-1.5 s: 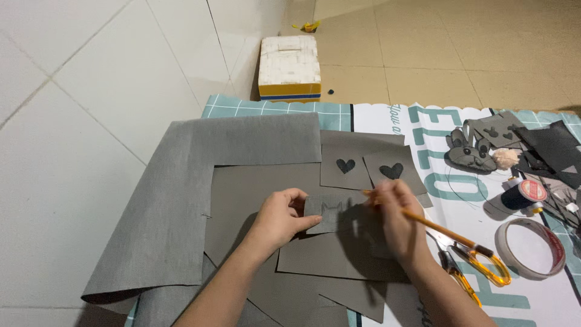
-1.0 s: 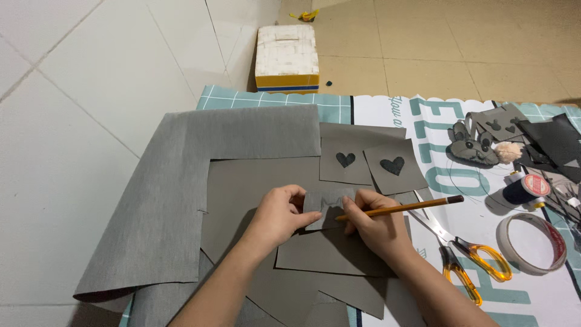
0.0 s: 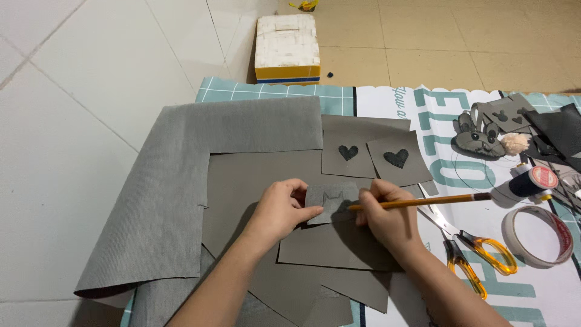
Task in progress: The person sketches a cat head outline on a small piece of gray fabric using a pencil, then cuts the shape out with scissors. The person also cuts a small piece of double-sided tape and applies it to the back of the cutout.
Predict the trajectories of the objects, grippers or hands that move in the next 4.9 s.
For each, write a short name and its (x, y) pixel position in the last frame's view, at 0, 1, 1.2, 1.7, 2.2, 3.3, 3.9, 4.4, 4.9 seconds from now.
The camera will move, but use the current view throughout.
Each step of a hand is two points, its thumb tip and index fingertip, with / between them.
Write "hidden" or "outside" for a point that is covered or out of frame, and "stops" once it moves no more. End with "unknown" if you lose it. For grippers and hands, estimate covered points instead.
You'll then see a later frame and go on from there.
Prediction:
orange pencil: (419, 202) (403, 208) (397, 210) (454, 200) (444, 204) (441, 209) stops
small gray fabric piece with cat sketch: (332, 204) (330, 204) (329, 204) (337, 203) (336, 183) (332, 181) (332, 181) (333, 179) (336, 185)
left hand: (321, 211)/(311, 200) (321, 213)/(311, 201) (320, 213)/(311, 201) (318, 205)/(310, 202) (311, 177)/(314, 181) (306, 175)/(304, 172) (306, 179)/(306, 175) (310, 182)/(307, 170) (304, 185)/(310, 183)
right hand: (359, 191)/(367, 210) (343, 198)/(356, 215) (337, 201)/(350, 217) (409, 165)/(394, 173) (367, 187)/(379, 182) (365, 191)/(375, 183) (366, 189)/(378, 181) (368, 188)/(378, 178) (373, 193)/(382, 181)

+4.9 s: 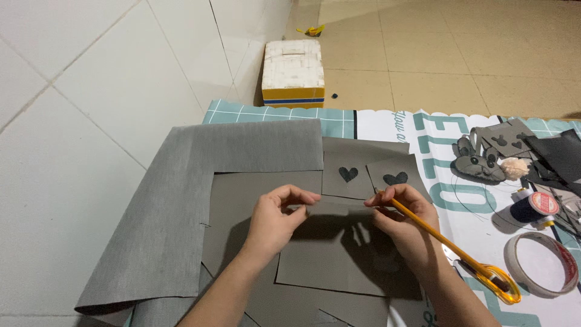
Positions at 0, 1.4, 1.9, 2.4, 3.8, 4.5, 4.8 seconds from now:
orange pencil: (438, 236) (421, 231) (505, 260) (491, 253) stops
orange-handled scissors: (453, 257) (453, 257) (453, 257) (451, 257) (373, 269) (376, 275) (379, 275)
small gray fabric piece with cat sketch: (338, 205) (327, 207) (329, 207) (329, 203) (352, 224) (351, 230) (356, 237)
left hand: (306, 205)/(312, 203) (307, 215)/(311, 196) (313, 208)/(314, 197) (318, 212)/(314, 194) (346, 234)/(348, 224) (351, 227)/(354, 232) (357, 236)/(353, 240)
right hand: (375, 214)/(384, 202) (404, 189)/(417, 176) (473, 211)/(450, 195) (459, 303)/(496, 287) (365, 294)/(368, 299) (380, 302)/(376, 313) (390, 301)/(381, 313)

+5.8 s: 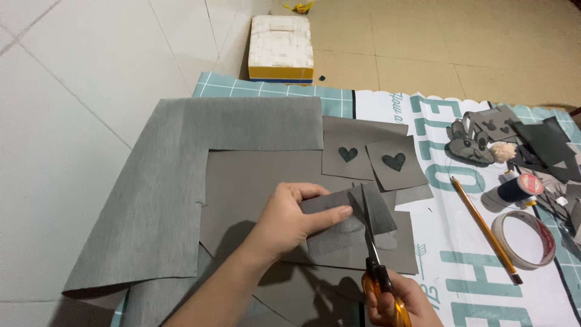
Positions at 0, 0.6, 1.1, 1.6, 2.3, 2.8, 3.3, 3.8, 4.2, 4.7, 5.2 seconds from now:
orange-handled scissors: (374, 256) (358, 238) (364, 246) (366, 252) (367, 259) (367, 252) (370, 247) (370, 247) (368, 248) (370, 256) (374, 261)
small gray fabric piece with cat sketch: (348, 221) (342, 199) (343, 208) (344, 209) (341, 206) (349, 208) (352, 213) (347, 215) (344, 214) (333, 194) (337, 198)
left hand: (345, 213)/(339, 213) (342, 201)/(333, 202) (348, 213)/(348, 209) (347, 212)/(342, 212) (342, 210)/(340, 207) (346, 214)/(345, 211) (352, 219)/(352, 223) (354, 218)/(352, 224) (353, 218)/(351, 224) (342, 204)/(344, 203) (346, 211)/(346, 211)
right hand: (387, 287)/(371, 294) (351, 267)/(346, 260) (369, 275)/(353, 271) (378, 281)/(361, 277) (379, 293)/(366, 293) (381, 282)/(358, 279) (373, 275)/(367, 267) (374, 274)/(357, 269) (368, 279)/(355, 271) (381, 288)/(369, 278) (382, 287)/(371, 281)

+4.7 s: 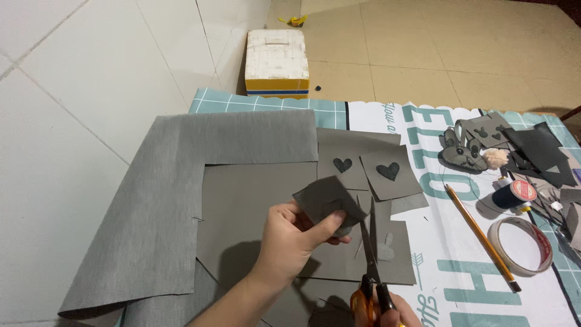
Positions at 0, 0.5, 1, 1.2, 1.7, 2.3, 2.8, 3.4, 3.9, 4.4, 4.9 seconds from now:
orange-handled scissors: (371, 265) (375, 271) (375, 251) (376, 252) (375, 254) (434, 223) (426, 232) (389, 274) (390, 274) (392, 276) (393, 278)
small gray fabric piece with cat sketch: (330, 205) (333, 209) (349, 222) (349, 228) (350, 234) (354, 246) (352, 208) (356, 212) (358, 214) stops
left hand: (339, 215)/(341, 214) (343, 222)/(343, 221) (352, 231)/(351, 238) (352, 233)/(349, 239) (356, 243)/(350, 252) (358, 261)/(348, 259) (348, 226)/(344, 236) (350, 232)/(332, 249) (352, 237)/(335, 251) stops
right hand: (384, 298)/(372, 288) (384, 297)/(373, 291) (380, 273)/(354, 273) (377, 271)/(350, 277) (372, 274)/(349, 280) (391, 255)/(389, 254) (396, 251)/(387, 269) (411, 312)/(400, 313) (416, 309)/(397, 304) (418, 310)/(403, 313) (423, 313)/(412, 322)

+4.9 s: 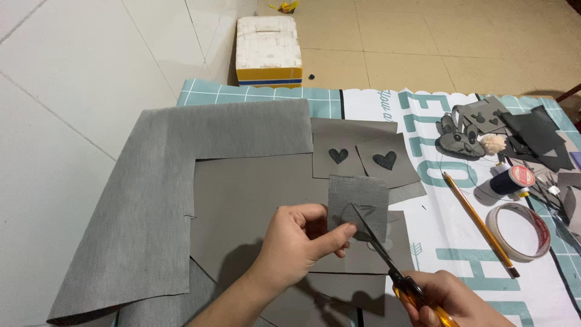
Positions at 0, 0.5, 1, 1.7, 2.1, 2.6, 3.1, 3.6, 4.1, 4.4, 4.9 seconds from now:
orange-handled scissors: (391, 266) (386, 263) (386, 268) (389, 270) (387, 270) (376, 265) stops
small gray fabric piece with cat sketch: (358, 208) (356, 205) (361, 208) (362, 208) (360, 207) (361, 209) (354, 205) (348, 212) (348, 215) stops
left hand: (349, 229)/(331, 244) (347, 228)/(336, 242) (351, 232)/(340, 246) (351, 234)/(339, 248) (352, 233)/(337, 247) (345, 226)/(337, 236) (349, 229)/(352, 228) (349, 230)/(357, 227) (350, 234)/(353, 232) (351, 234)/(354, 231) (352, 238)/(346, 245)
right hand: (421, 300)/(410, 308) (412, 296)/(396, 303) (415, 301)/(398, 309) (418, 302)/(415, 316) (411, 302)/(413, 315) (405, 299)/(382, 297) (392, 296)/(390, 279) (396, 276)/(375, 286) (399, 295)/(378, 287) (406, 294)/(381, 294) (406, 298)/(377, 294)

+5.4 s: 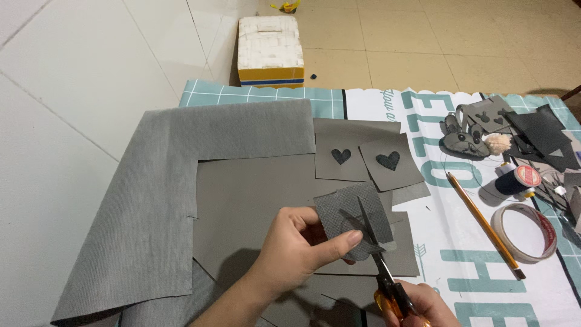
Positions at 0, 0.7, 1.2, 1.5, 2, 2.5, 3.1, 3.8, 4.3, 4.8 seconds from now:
orange-handled scissors: (381, 265) (381, 266) (379, 269) (379, 267) (379, 269) (379, 267) (376, 266) (399, 244) (361, 190) (360, 185)
small gray fabric piece with cat sketch: (354, 220) (354, 221) (355, 228) (355, 227) (358, 228) (357, 226) (352, 226) (347, 223) (298, 184) (289, 185)
left hand: (355, 237)/(348, 244) (353, 236)/(346, 246) (353, 236)/(329, 250) (351, 239)/(347, 243) (354, 232)/(351, 235) (352, 231)/(350, 234) (351, 229)/(352, 231) (348, 226)/(346, 222) (296, 184)/(295, 171) (288, 183)/(286, 175)
right hand: (409, 300)/(386, 302) (391, 306)/(387, 302) (413, 303)/(381, 302) (406, 302)/(379, 296) (399, 300)/(379, 285) (401, 296)/(376, 277) (382, 290)/(372, 287) (402, 267)/(393, 279) (338, 225)/(360, 203) (344, 208)/(354, 202)

